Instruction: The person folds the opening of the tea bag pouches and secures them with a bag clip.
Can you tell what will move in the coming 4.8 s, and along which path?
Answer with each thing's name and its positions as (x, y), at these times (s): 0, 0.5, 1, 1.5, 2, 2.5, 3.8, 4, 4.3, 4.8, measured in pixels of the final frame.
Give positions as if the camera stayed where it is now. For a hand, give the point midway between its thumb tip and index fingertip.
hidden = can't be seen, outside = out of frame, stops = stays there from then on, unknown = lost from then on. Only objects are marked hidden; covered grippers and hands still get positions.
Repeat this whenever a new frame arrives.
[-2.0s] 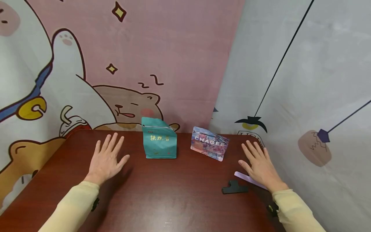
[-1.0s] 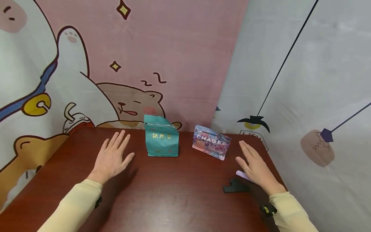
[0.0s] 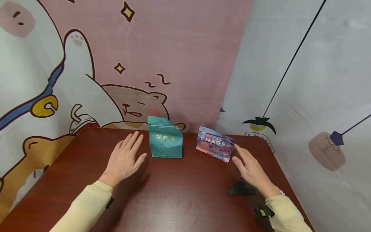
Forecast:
left hand: (147, 145) (149, 143) (154, 140) (157, 134) (161, 130) (165, 127) (169, 122) stops
right hand: (238, 151) (231, 151) (228, 148) (221, 146) (215, 143) (209, 143) (197, 139) (194, 139) (190, 138) (186, 135)

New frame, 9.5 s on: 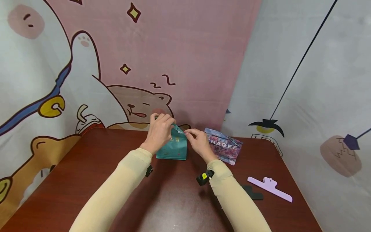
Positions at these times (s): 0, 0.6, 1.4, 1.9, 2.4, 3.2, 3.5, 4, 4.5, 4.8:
left hand: (178, 124) (178, 125) (182, 129) (182, 130) (182, 130) (182, 130) (183, 130) (184, 131) (181, 129) (181, 129)

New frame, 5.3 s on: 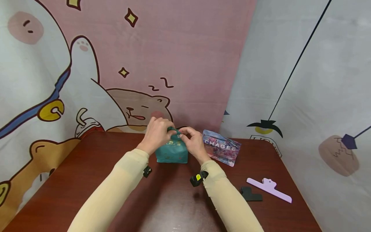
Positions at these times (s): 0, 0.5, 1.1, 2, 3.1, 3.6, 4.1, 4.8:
right hand: (183, 133) (182, 134) (183, 134) (183, 133) (186, 135) (190, 137) (195, 141) (202, 147)

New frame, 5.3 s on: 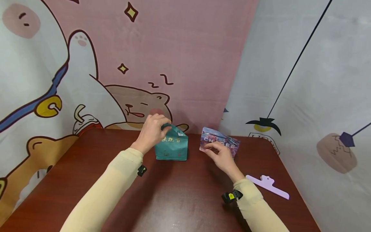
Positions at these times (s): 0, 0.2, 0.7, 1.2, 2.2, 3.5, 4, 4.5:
black bag clip: (252, 194) (252, 194) (252, 194) (252, 194) (252, 194) (252, 194) (238, 191) (236, 190)
right hand: (209, 150) (212, 151) (218, 155) (222, 160) (230, 169) (241, 180) (242, 185) (243, 186)

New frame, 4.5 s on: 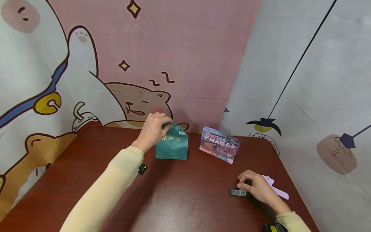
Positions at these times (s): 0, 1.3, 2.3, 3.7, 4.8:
black bag clip: (244, 191) (239, 188) (236, 182) (230, 177) (223, 168)
right hand: (243, 185) (238, 183) (237, 175) (232, 169) (226, 162)

